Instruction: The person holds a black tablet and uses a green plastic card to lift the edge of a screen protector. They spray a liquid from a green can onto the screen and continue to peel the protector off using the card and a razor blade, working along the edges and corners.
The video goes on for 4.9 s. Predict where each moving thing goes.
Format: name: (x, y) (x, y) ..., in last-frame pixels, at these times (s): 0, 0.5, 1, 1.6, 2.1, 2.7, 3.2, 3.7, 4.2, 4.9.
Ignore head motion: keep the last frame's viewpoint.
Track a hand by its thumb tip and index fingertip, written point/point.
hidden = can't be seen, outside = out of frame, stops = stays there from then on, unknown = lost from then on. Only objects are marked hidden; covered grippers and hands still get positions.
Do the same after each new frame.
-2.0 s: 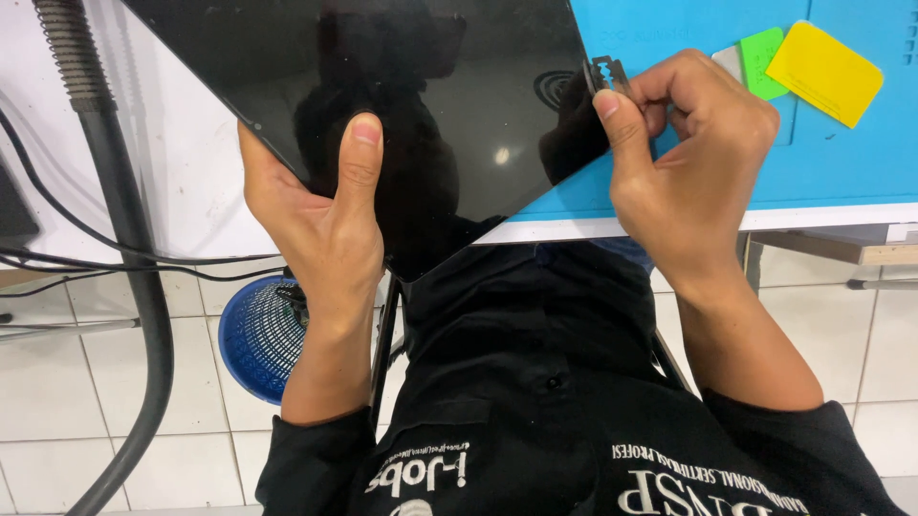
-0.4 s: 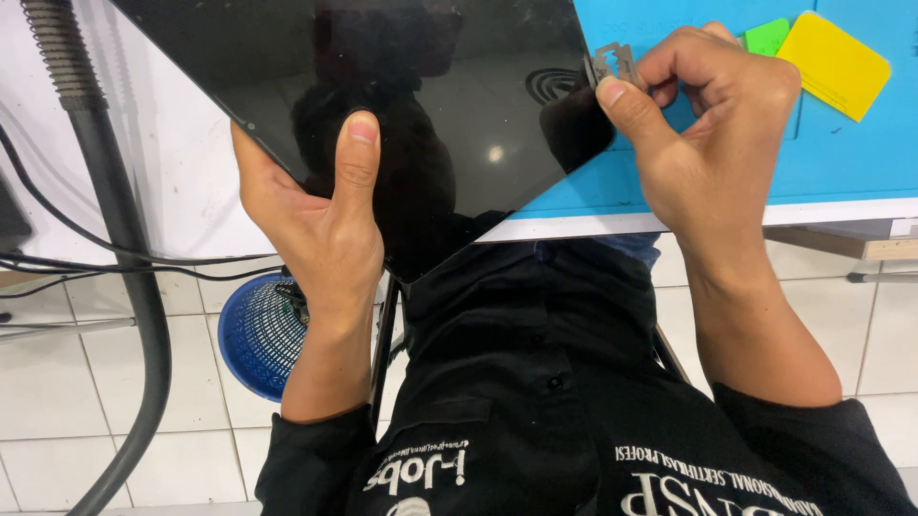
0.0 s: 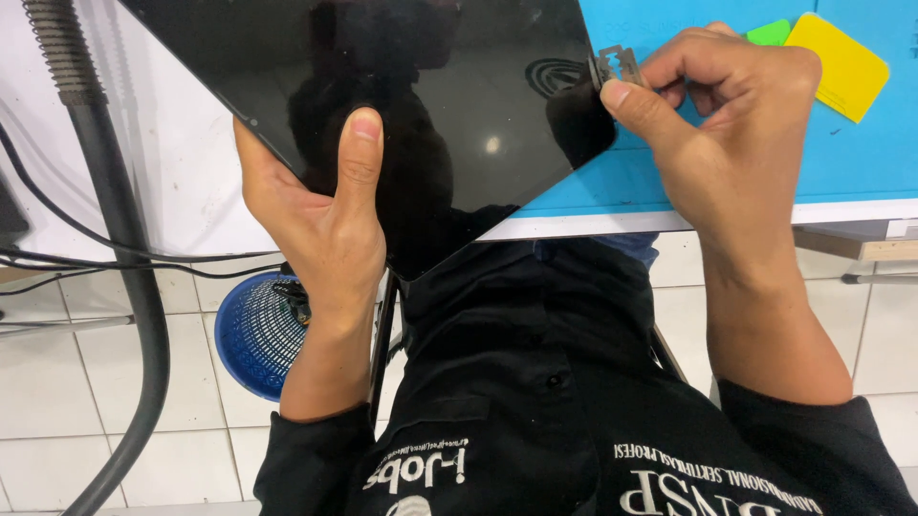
black tablet: (382, 60) (379, 67) (376, 62) (378, 70) (383, 65) (379, 56) (381, 58) (366, 55) (360, 48) (378, 70)
double-edge razor blade: (620, 76) (607, 83) (617, 80) (612, 74) (624, 72) (625, 68) (624, 69) (614, 71) (611, 50) (694, 142)
left hand: (365, 109)/(274, 52) (361, 116)/(270, 62) (363, 116)/(267, 59) (366, 122)/(273, 67) (371, 123)/(276, 68) (370, 120)/(276, 61) (370, 120)/(282, 61) (369, 124)/(276, 63) (369, 119)/(275, 60) (341, 142)/(280, 72)
right hand: (606, 85)/(640, 112) (607, 89)/(629, 126) (604, 100)/(627, 110) (607, 84)/(642, 108) (608, 76)/(629, 96) (606, 79)/(631, 97) (605, 79)/(636, 99) (612, 70)/(636, 109) (603, 53)/(630, 87) (684, 150)/(702, 147)

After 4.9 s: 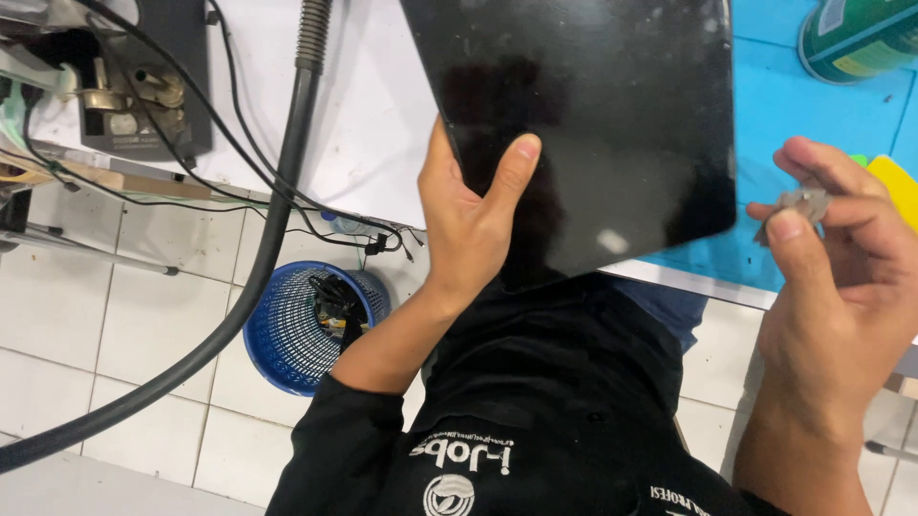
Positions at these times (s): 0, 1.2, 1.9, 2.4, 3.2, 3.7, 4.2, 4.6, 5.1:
black tablet: (574, 97) (793, 269) (667, 153) (639, 111) (602, 68) (597, 69) stops
double-edge razor blade: (795, 214) outside (780, 243) outside (755, 180) stops
left hand: (529, 139)/(494, 82) (554, 241)/(575, 256) (523, 295)/(535, 238) (584, 164)/(553, 96) (564, 127)/(508, 68) (560, 132)/(506, 72) stops
right hand: (785, 218)/(800, 220) outside (779, 255)/(771, 268) (896, 201)/(895, 207) (759, 180)/(757, 199) (759, 185)/(756, 201) (758, 175)/(755, 188) (758, 173)/(771, 182) (758, 179)/(764, 216)

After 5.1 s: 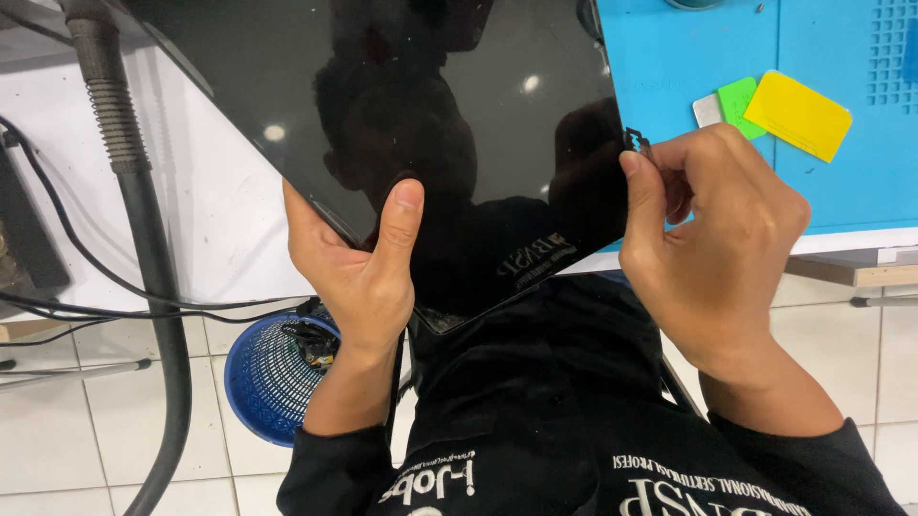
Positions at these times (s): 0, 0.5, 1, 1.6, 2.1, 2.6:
right hand: (641, 148)/(655, 189) (637, 141)/(655, 176) (635, 139)/(658, 169) (636, 136)/(648, 160) (634, 134)/(646, 158) (637, 132)/(649, 177)

